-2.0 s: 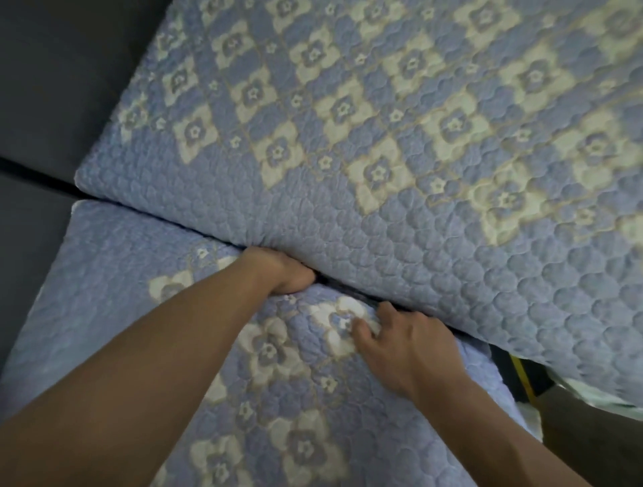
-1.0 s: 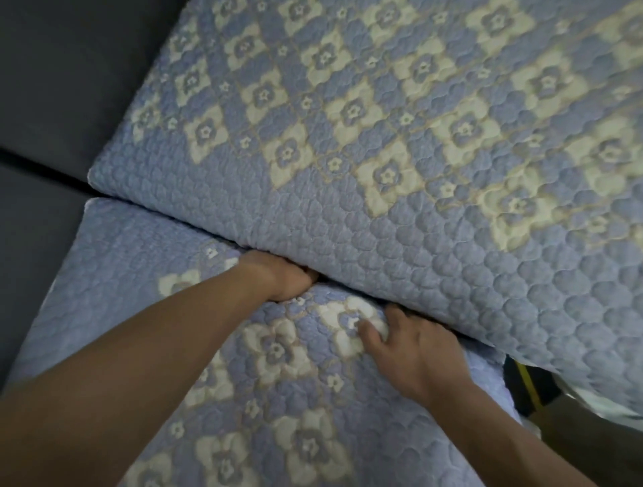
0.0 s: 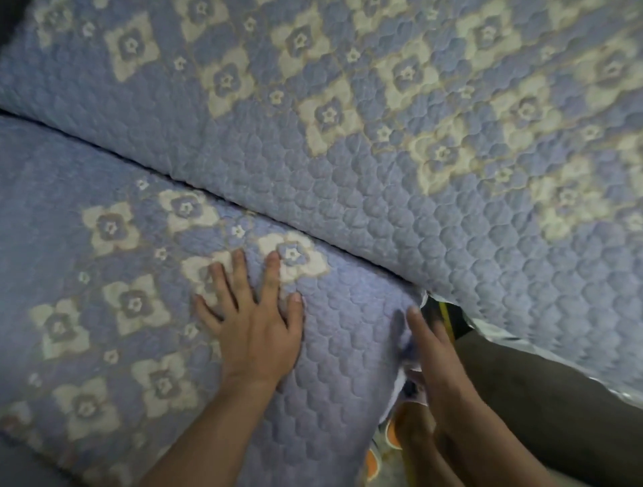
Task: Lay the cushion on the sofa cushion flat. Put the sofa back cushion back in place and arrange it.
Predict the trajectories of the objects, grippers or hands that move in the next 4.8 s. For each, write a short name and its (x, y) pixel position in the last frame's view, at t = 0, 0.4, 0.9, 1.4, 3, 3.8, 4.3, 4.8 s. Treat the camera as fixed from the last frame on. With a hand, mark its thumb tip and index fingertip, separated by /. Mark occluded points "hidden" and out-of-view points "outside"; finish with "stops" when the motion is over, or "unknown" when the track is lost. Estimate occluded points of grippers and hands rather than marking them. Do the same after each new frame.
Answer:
purple quilted floral seat mat: (151, 321) (170, 347) (64, 415) hidden hidden hidden hidden hidden
gray rectangular back cushion: hidden hidden hidden hidden outside (23, 182) hidden outside
left hand: (290, 294)/(269, 258) (284, 293)/(258, 261) (275, 282)/(266, 257) unknown
right hand: (396, 300)/(410, 305) (436, 323)/(421, 323) (398, 344)/(401, 337) outside outside outside outside outside

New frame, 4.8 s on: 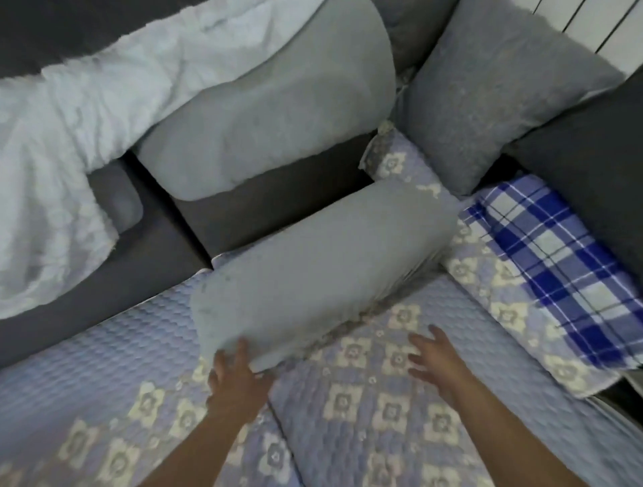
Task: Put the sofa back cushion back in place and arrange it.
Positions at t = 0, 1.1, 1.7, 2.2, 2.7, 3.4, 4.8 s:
gray rectangular back cushion: (327, 271) (343, 291) (290, 218) (285, 220) (303, 210) (275, 221) (236, 246)
left hand: (281, 364)/(250, 326) (266, 392)/(256, 378) (213, 238)/(158, 236) (210, 213)/(165, 217) (250, 245)/(228, 251) (140, 381)/(125, 366) outside
right hand: (404, 340)/(421, 329) (408, 299)/(417, 288) (350, 176)/(372, 174) (338, 184)/(360, 180) (352, 202)/(339, 211) (197, 260)/(196, 244) outside

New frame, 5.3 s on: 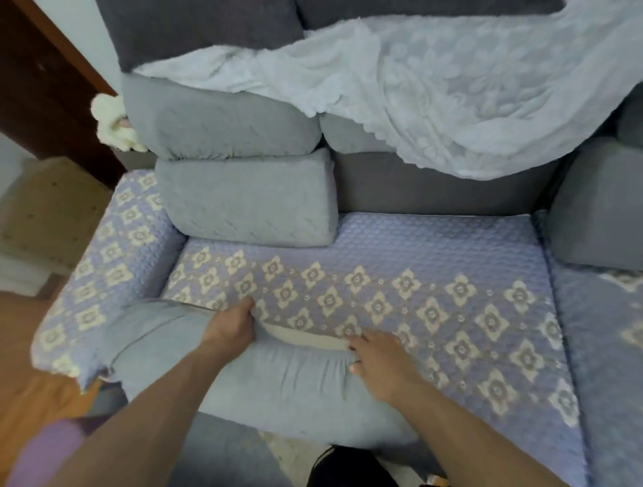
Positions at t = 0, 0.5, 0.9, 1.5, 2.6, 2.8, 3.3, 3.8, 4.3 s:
gray back cushion with loose cover: (266, 377) (479, 367) (453, 348) (400, 337) (438, 354) (434, 332) (430, 287) (453, 199) (439, 199)
left hand: (247, 315)/(249, 310) (436, 286)/(413, 298) (288, 344)/(281, 330) (247, 296)/(247, 304) (374, 336)/(352, 325) (330, 313)/(316, 305) (301, 241)/(289, 262) (373, 175)/(336, 169) (377, 205)/(351, 220)
right hand: (350, 362)/(347, 338) (549, 304)/(548, 316) (461, 316)/(461, 300) (374, 329)/(373, 296) (484, 346)/(476, 335) (515, 299)/(525, 284) (577, 244)/(582, 260) (525, 196)/(579, 212) (522, 222)/(543, 235)

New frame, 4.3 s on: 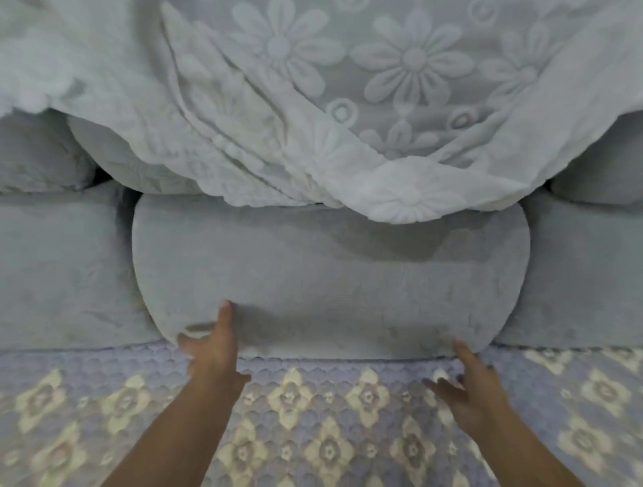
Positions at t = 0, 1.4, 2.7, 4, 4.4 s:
gray back cushion with loose cover: (332, 281) (364, 304) hidden hidden hidden
white floral lace cover: (352, 100) (379, 82) outside outside outside
left hand: (227, 293)/(187, 314) (285, 262)/(274, 239) outside outside outside
right hand: (453, 319)/(475, 327) (510, 235)/(493, 239) outside outside outside

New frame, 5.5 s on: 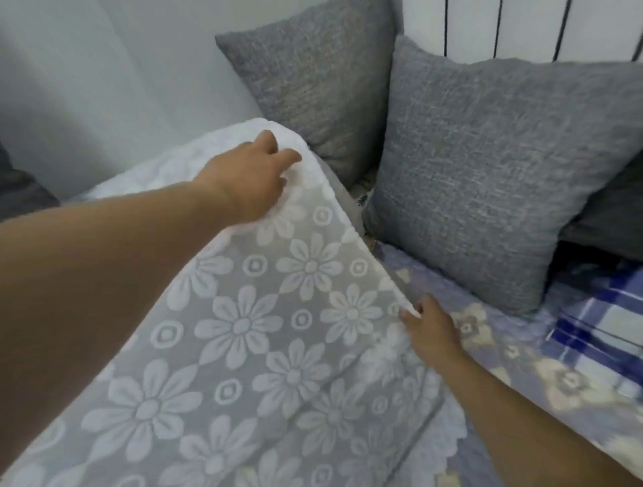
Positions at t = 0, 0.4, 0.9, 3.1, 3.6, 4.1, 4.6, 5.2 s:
white floral lace cover: (241, 341) (254, 351) (260, 347) hidden (250, 411) (257, 413) (245, 414) outside
left hand: (273, 182)/(280, 160) (306, 203)/(324, 168) (278, 143)/(273, 138) unknown
right hand: (401, 304)/(412, 310) (449, 368)/(455, 372) (456, 358)/(450, 358) unknown

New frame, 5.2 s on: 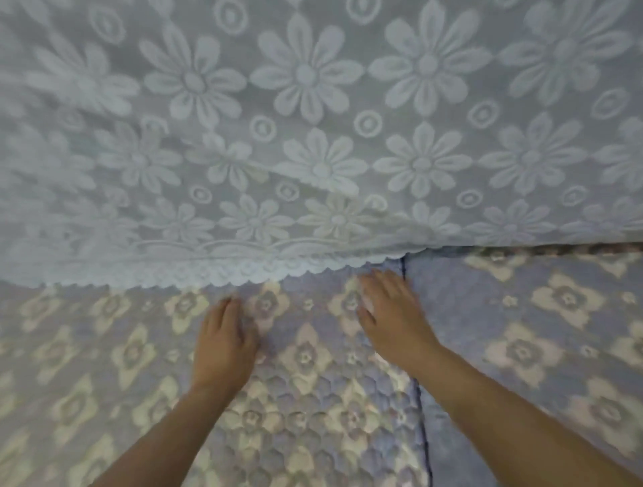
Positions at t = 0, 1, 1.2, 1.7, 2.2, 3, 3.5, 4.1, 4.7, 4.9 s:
white floral lace cover: (301, 141) (263, 185) (285, 171) (341, 165) (328, 162) (74, 162) outside outside outside outside
left hand: (257, 327)/(244, 308) (234, 278)/(228, 254) (236, 260)/(226, 246) (266, 282)/(251, 256) (268, 281)/(251, 255) outside/(9, 296) outside outside outside outside
right hand: (370, 296)/(373, 270) (269, 250)/(286, 230) (304, 291)/(317, 263) (434, 240)/(453, 227) (389, 267)/(389, 246) (88, 266)/(119, 242) outside/(4, 244) outside outside outside

